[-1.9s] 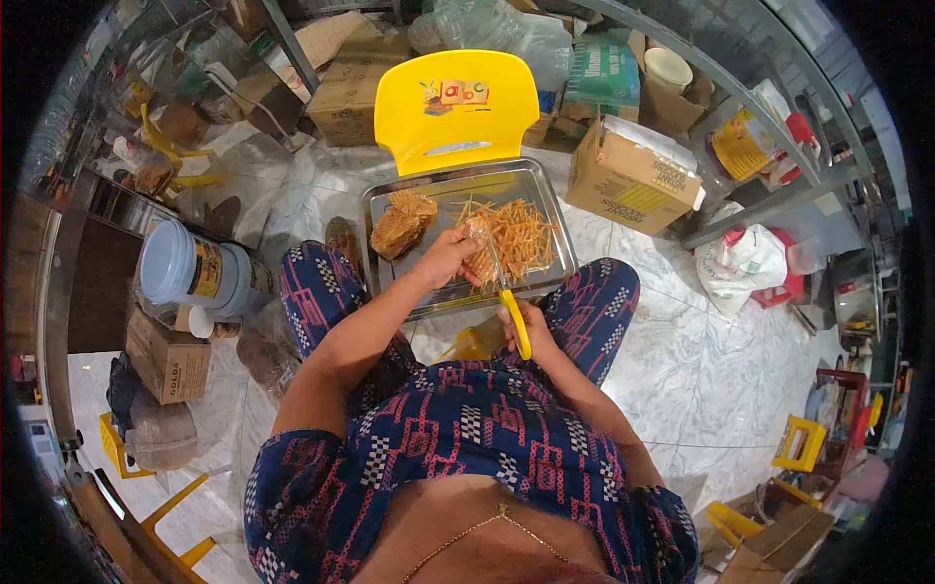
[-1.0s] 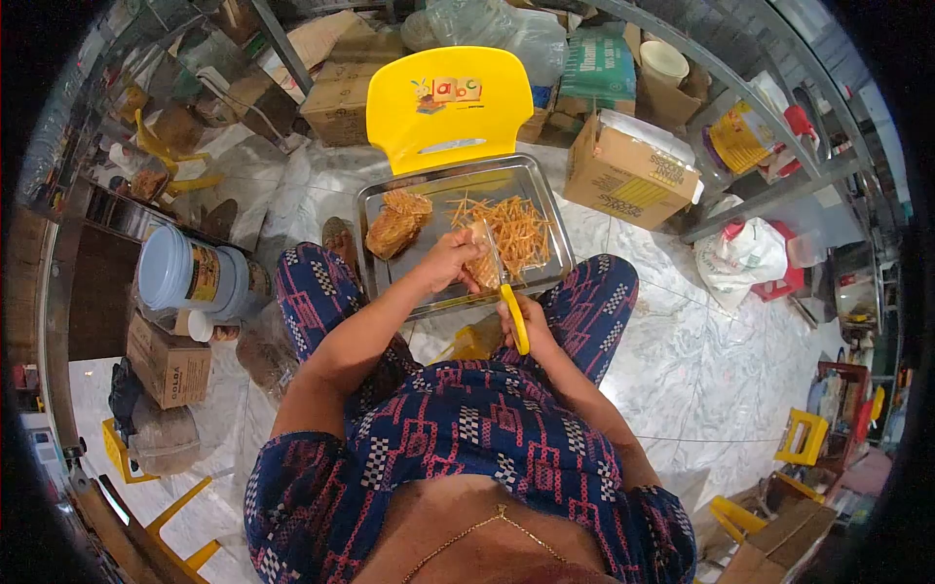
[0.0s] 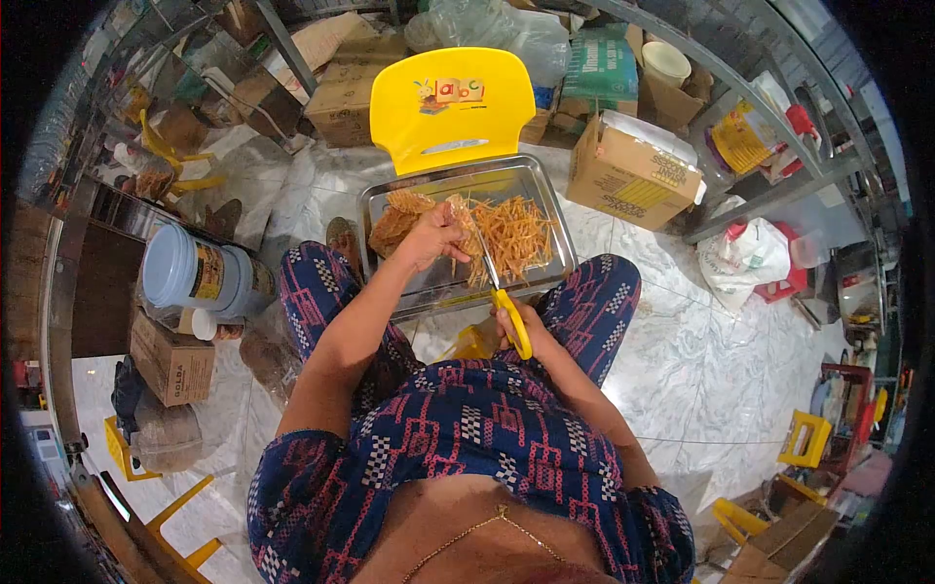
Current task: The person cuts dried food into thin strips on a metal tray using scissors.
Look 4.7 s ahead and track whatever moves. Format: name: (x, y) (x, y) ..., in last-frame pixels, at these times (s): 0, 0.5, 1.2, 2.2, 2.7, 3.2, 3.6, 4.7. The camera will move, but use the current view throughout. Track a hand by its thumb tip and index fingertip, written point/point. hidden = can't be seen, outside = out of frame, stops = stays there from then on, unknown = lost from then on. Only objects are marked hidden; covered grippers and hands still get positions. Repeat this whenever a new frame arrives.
flat piece of dried food: (463, 228) (461, 226) (471, 237) (479, 249) (484, 261) (481, 261) (489, 254) (466, 226)
left hand: (467, 231)/(463, 214) (455, 216)/(458, 208) (469, 230)/(466, 218) (479, 236)/(480, 238) (479, 242)/(483, 247) (478, 241)/(483, 246) (486, 252)/(488, 254) (461, 221)/(463, 221)

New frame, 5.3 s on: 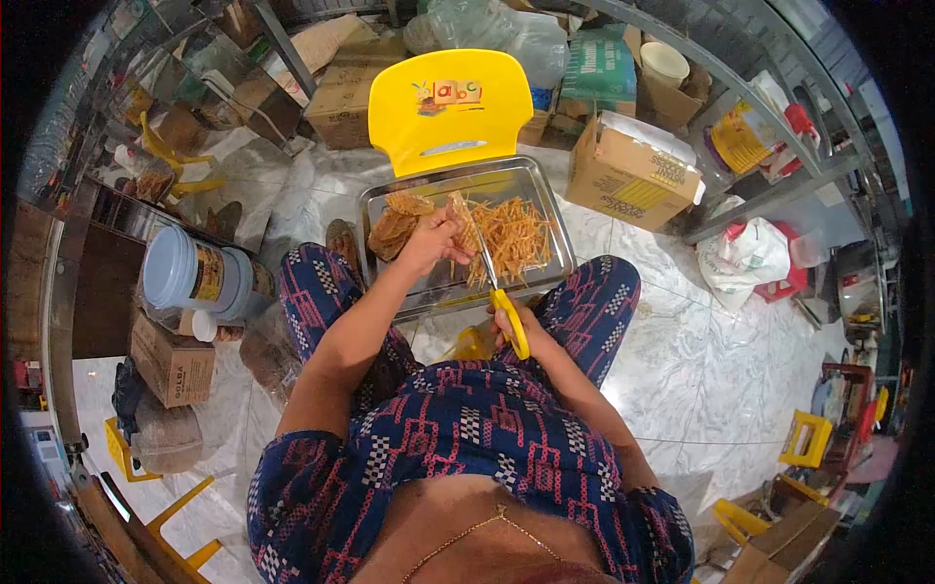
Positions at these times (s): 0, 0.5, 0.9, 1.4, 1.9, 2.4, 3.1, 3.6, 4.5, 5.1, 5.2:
flat piece of dried food: (463, 225) (463, 226) (465, 230) (470, 235) (460, 238) (463, 242) (471, 249) (483, 263) (462, 232) stops
left hand: (459, 221)/(463, 221) (461, 223)/(468, 217) (463, 225)/(468, 224) (469, 231)/(470, 232) (459, 218)/(459, 225) (464, 226)/(469, 231) (469, 230)/(473, 234) (481, 247)/(484, 249) (454, 223)/(459, 215) (460, 228)/(455, 218) (461, 227)/(456, 216)

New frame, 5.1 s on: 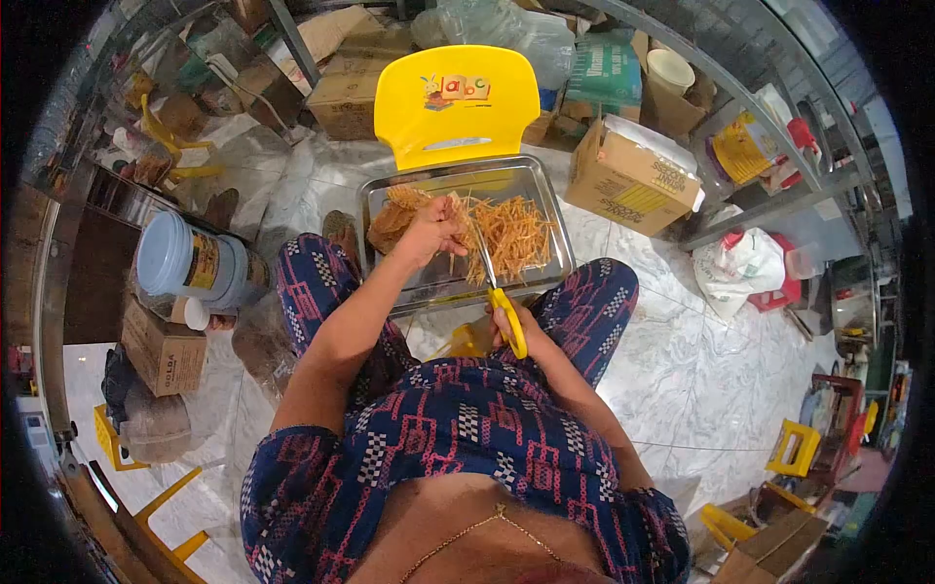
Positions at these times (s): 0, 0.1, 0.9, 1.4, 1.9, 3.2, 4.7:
flat piece of dried food: (460, 223) (461, 224) (463, 225) (463, 232) (472, 241) (484, 262) (463, 228)
left hand: (463, 225)/(459, 214) (464, 224)/(459, 213) (468, 224)/(463, 214) (461, 222)/(462, 222) (470, 228)/(471, 232) (481, 242)/(481, 249) (455, 211)/(457, 212)

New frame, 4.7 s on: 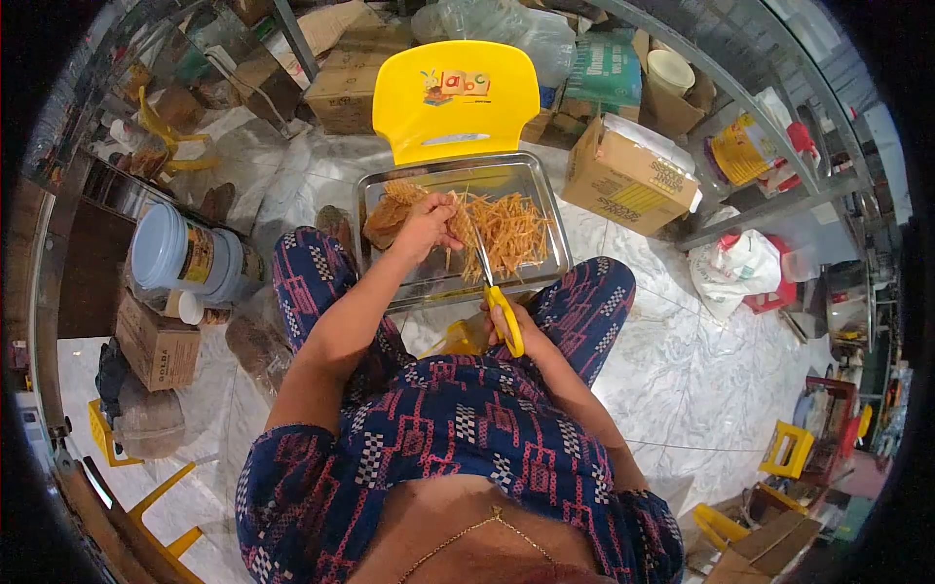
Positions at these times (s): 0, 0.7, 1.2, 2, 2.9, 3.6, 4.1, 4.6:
flat piece of dried food: (460, 223) (462, 224) (469, 236) (477, 246) (470, 244) (479, 259) (461, 231) (462, 228)
left hand: (452, 206)/(455, 207) (460, 214)/(459, 213) (467, 222)/(468, 224) (475, 233)/(476, 236) (467, 223)/(467, 230) (477, 236)/(478, 244) (459, 214)/(458, 213) (461, 221)/(459, 211)

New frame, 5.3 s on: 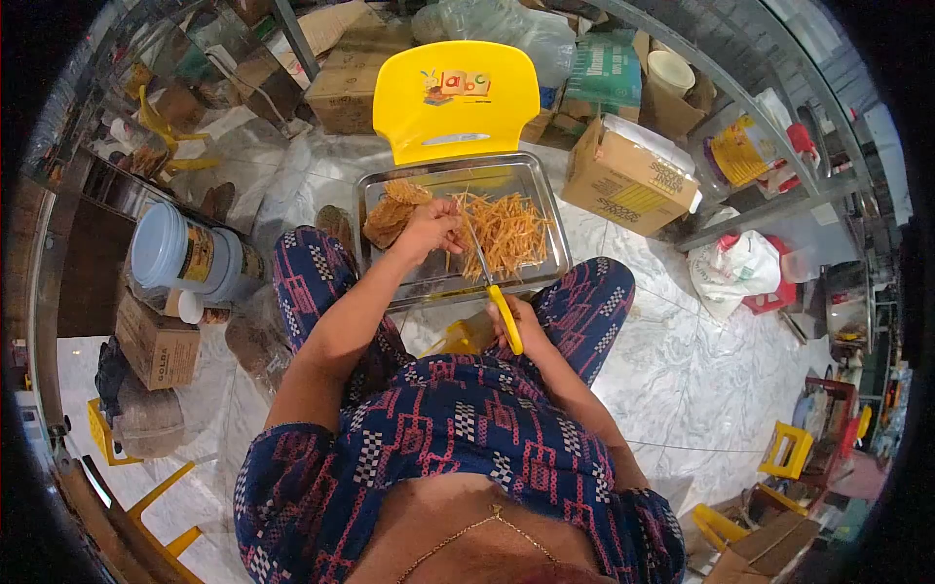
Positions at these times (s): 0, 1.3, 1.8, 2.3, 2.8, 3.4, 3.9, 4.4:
yellow-handled scissors: (492, 286) (496, 286) (493, 287) (493, 287) (494, 287) (496, 284) (503, 284) (469, 263)
flat piece of dried food: (462, 229) (470, 236) (468, 237) (471, 247) (473, 247) (480, 255) (487, 263) (479, 232)
left hand: (460, 219)/(459, 213) (466, 224)/(469, 226) (463, 221)/(466, 224) (469, 227)/(473, 232) (468, 222)/(473, 230) (475, 232)/(478, 240) (485, 245)/(484, 253) (460, 215)/(467, 215)
right hand: (490, 308)/(490, 311) (491, 307)/(493, 311) (488, 308)/(487, 308) (490, 304)/(490, 309) (488, 306)/(487, 303) (490, 303)/(492, 308) (496, 299)/(493, 302) (468, 283)/(483, 273)

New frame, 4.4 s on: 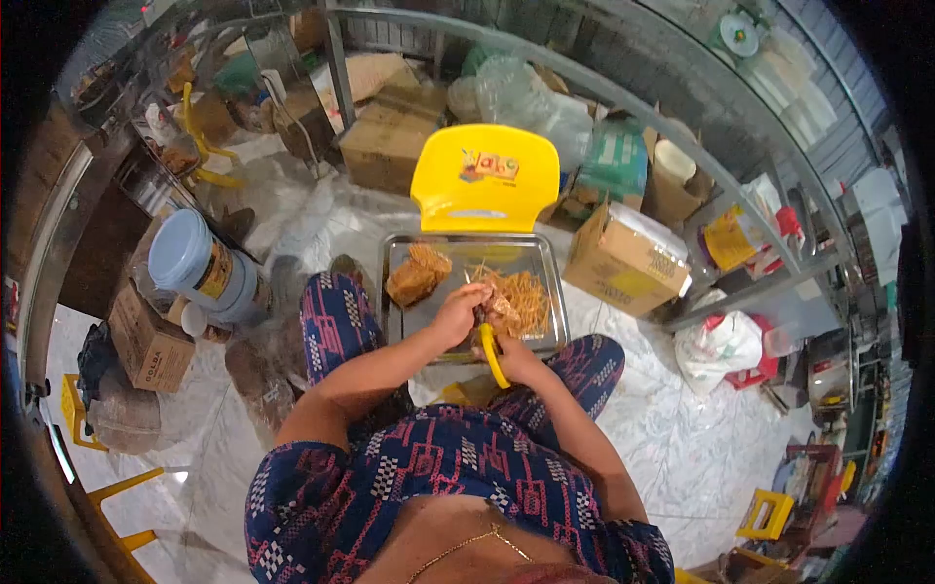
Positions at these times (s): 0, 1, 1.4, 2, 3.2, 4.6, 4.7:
yellow-handled scissors: (485, 330) (456, 314) (457, 317) (456, 314) (457, 325) stops
flat piece of dried food: (498, 304) (467, 271) (471, 276) (473, 270) (478, 282) (484, 284) (486, 285)
left hand: (484, 287)/(489, 288) (457, 259)/(462, 268) (456, 261)/(460, 268) (459, 258)/(463, 264) (463, 271)/(469, 277) stops
right hand: (482, 347)/(494, 340) outside/(324, 445) outside/(285, 419) (683, 439)/(493, 423) outside outside/(556, 575) outside/(553, 566)

